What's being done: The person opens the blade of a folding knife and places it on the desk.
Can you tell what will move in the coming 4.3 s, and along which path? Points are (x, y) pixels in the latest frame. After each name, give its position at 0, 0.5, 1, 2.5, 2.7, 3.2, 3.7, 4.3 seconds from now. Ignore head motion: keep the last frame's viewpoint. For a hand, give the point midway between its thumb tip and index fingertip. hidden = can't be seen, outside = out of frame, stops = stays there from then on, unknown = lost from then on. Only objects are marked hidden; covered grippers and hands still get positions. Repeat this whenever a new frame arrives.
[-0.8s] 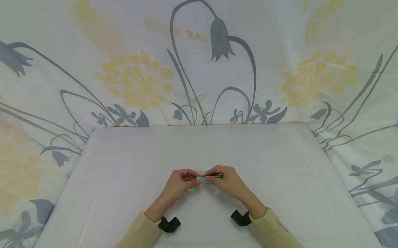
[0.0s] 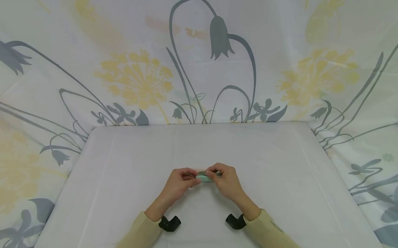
mint green folding knife: (205, 177) (207, 177) (207, 177) (209, 178) (208, 177) (208, 175) (207, 171) (207, 167)
left hand: (202, 178) (202, 177) (202, 177) (199, 174) (197, 173) (195, 170) (192, 167) (190, 164)
right hand: (207, 172) (210, 168) (206, 165) (213, 159) (219, 158) (229, 161) (232, 165) (230, 166)

